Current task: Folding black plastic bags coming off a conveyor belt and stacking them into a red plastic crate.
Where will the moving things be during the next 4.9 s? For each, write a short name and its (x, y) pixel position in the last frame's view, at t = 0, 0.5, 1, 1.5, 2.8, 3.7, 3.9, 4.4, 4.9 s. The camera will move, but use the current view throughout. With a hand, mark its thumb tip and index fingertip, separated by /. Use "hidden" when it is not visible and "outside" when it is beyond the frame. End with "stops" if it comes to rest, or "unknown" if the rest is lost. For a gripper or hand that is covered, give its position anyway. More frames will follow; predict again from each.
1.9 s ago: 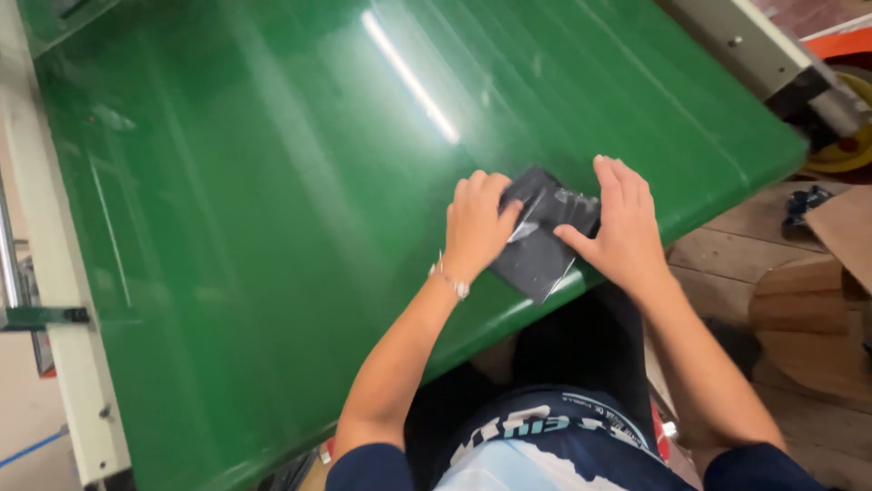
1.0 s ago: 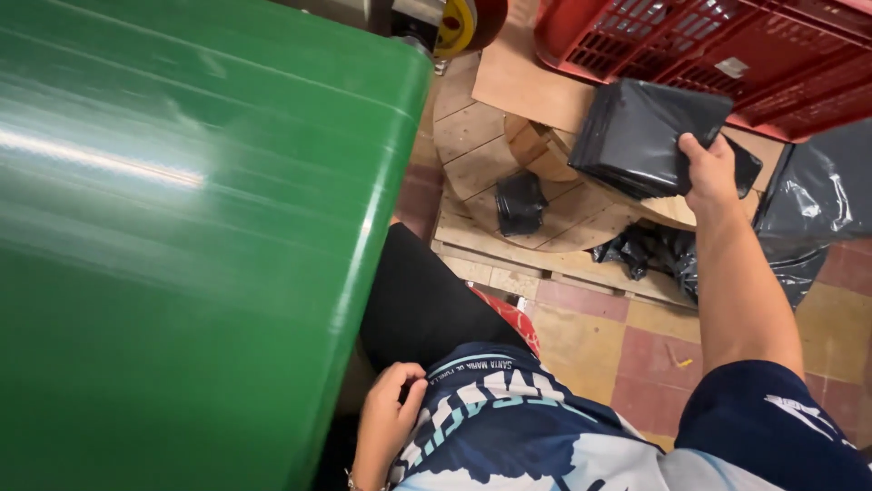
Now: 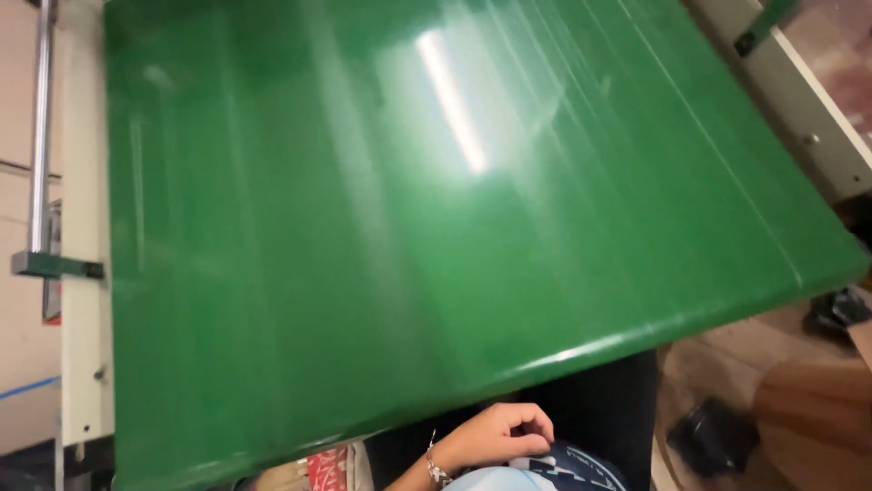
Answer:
black plastic bag: hidden outside outside (531, 122) (544, 246) (521, 214) (518, 214) (515, 241) (516, 252)
left hand: (543, 445)/(549, 442) (506, 424)/(511, 415) (499, 381)/(499, 387) (553, 373)/(560, 321) (466, 308)/(459, 312) (430, 185)/(408, 154) (484, 223)/(476, 197) (468, 275)/(472, 235) (403, 271)/(408, 242)

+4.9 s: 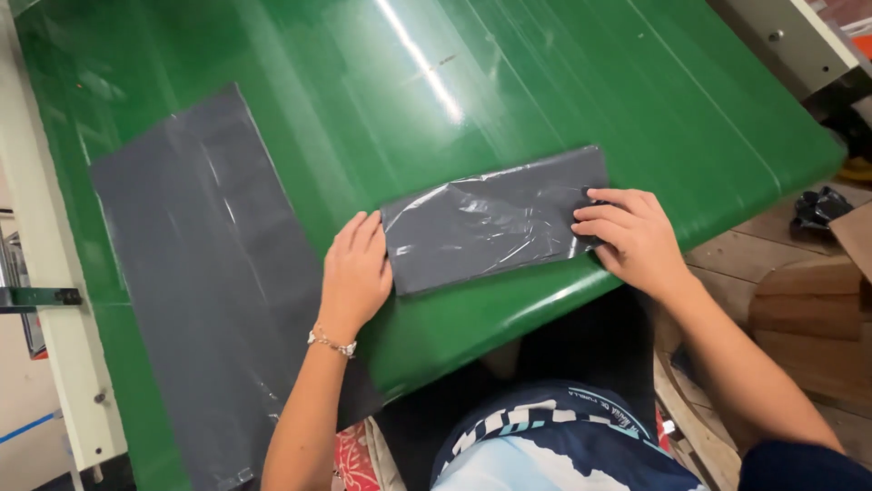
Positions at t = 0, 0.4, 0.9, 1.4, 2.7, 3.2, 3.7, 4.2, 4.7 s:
black plastic bag: (493, 221) (507, 220) (503, 225) (519, 232) (526, 217) stops
black plastic bag: (218, 286) (218, 286) (218, 286) (218, 286) (175, 355) (161, 377) (147, 399) (261, 317) (287, 280)
left hand: (386, 258)/(386, 228) (499, 237)/(486, 189) (430, 287)/(422, 292) (459, 226)/(470, 241) (360, 431)/(325, 383) (333, 403)/(307, 385) (256, 482)/(248, 468) (169, 325)/(161, 323) (186, 294)/(156, 282)
right hand: (591, 232)/(579, 232) (471, 240)/(480, 179) (496, 271)/(492, 218) (521, 287)/(507, 292) (378, 392)/(344, 360) (322, 370)/(295, 376) (378, 349)/(368, 358) (349, 212)/(336, 201) (325, 178)/(330, 165)

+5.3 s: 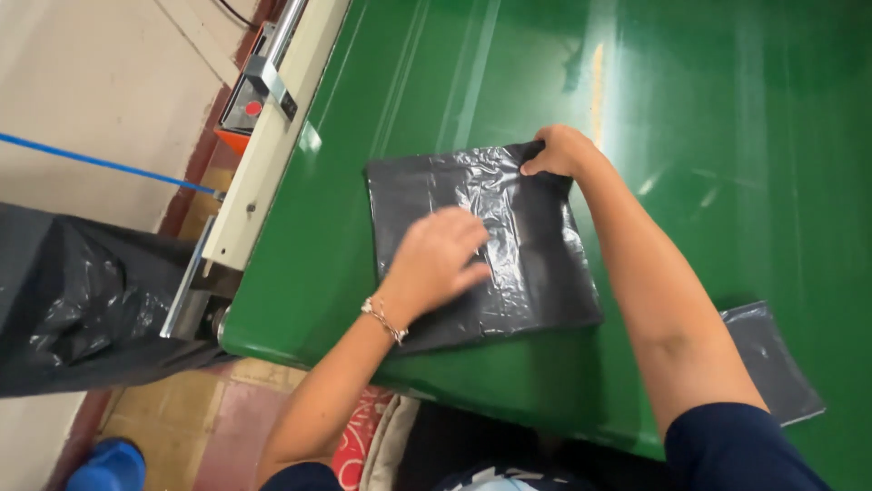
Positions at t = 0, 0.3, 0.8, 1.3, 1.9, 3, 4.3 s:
black plastic bag: (484, 245) (479, 255) (485, 283) (496, 284) (557, 309) (772, 376) outside
left hand: (487, 268)/(480, 233) (490, 309)/(483, 252) (422, 332)/(411, 279) (424, 348)/(418, 340) (500, 251)/(504, 303) (745, 338)/(718, 313) outside
right hand: (527, 173)/(538, 148) (535, 191)/(537, 178) (573, 303)/(568, 304) (544, 330)/(532, 306) (562, 367)/(545, 351) (768, 399)/(850, 385) outside

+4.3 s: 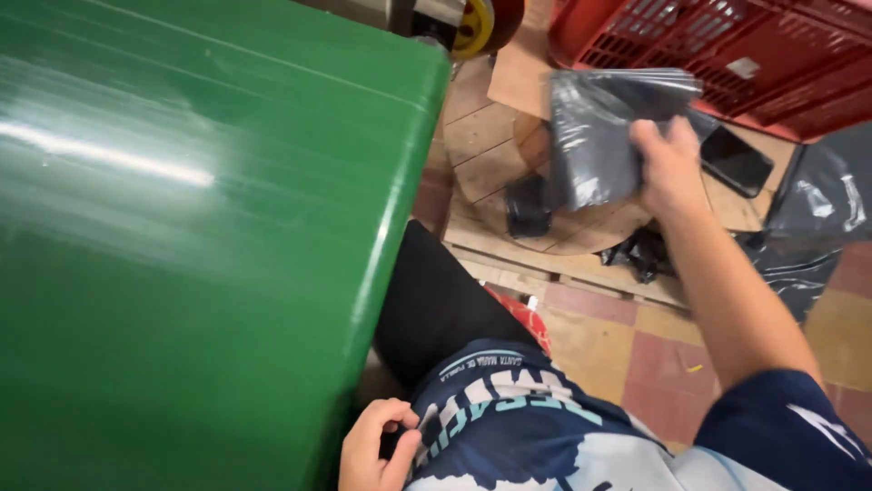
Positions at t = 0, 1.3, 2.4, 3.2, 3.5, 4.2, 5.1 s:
black plastic bag: (613, 136) (642, 136) hidden hidden hidden hidden hidden
left hand: (412, 436)/(408, 413) (431, 374)/(427, 362) (384, 466)/(380, 461) (329, 464)/(328, 478) (331, 460)/(324, 475) (327, 403)/(281, 372) (257, 398)/(273, 379)
right hand: (628, 130)/(643, 137) (607, 140)/(628, 98) (390, 230)/(383, 215) (322, 297)/(317, 291) (323, 264)/(314, 253) (308, 161)/(314, 107) (301, 125)/(290, 94)

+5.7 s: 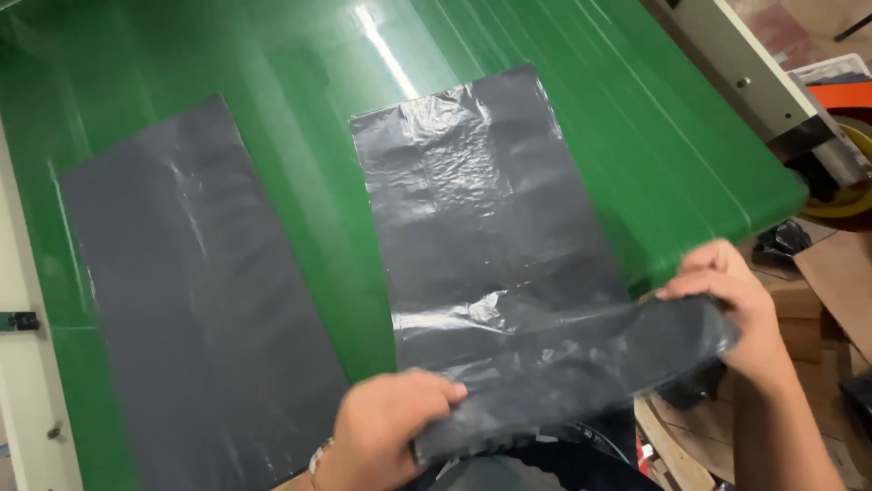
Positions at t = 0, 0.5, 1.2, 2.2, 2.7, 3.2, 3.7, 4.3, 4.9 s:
black plastic bag: (497, 273) (475, 183) (477, 169) (477, 219) (488, 223) (488, 221) (520, 226) (526, 213) (526, 213)
black plastic bag: (198, 300) (198, 300) (198, 300) (198, 300) (198, 300) (198, 300) (198, 300) (198, 300) (223, 308)
left hand: (442, 412)/(444, 409) (385, 167)/(367, 163) (503, 226)/(485, 179) (377, 258)/(373, 227) (493, 247)/(470, 196) (436, 290)/(428, 295) (468, 219)/(451, 231) (439, 347)/(396, 300) (333, 431)/(310, 405)
right hand: (672, 305)/(666, 292) (536, 107)/(551, 109) (507, 103)/(515, 79) (577, 221)/(565, 219) (468, 233)/(472, 176) (475, 285)/(459, 235) (548, 254)/(534, 243) (535, 299)/(534, 278) (349, 399)/(310, 358)

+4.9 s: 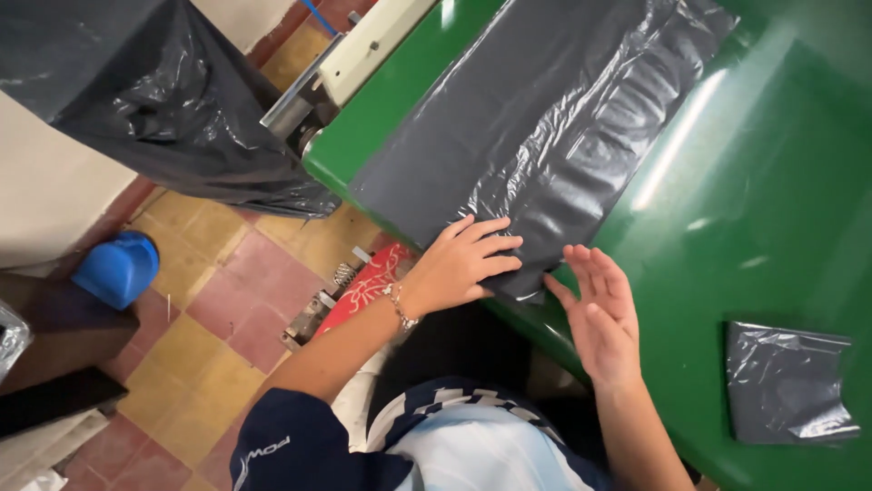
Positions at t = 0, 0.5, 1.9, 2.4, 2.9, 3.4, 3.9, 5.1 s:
black plastic bag: (545, 136) (538, 128) (580, 174) (582, 177) (570, 184) (571, 193) (579, 192) (581, 191)
left hand: (496, 293)/(514, 264) (450, 238)/(462, 212) (574, 46)/(563, 35) (601, 201)/(614, 162) (537, 192)/(545, 160) (513, 152)/(517, 134) (565, 220)/(553, 224) (514, 207)/(508, 201)
right hand: (582, 308)/(593, 253) (574, 259)/(541, 246) (709, 135)/(732, 129) (675, 118)/(692, 105) (668, 221)/(672, 211) (638, 244)/(666, 219) (634, 239)/(632, 233) (611, 241)/(610, 224)

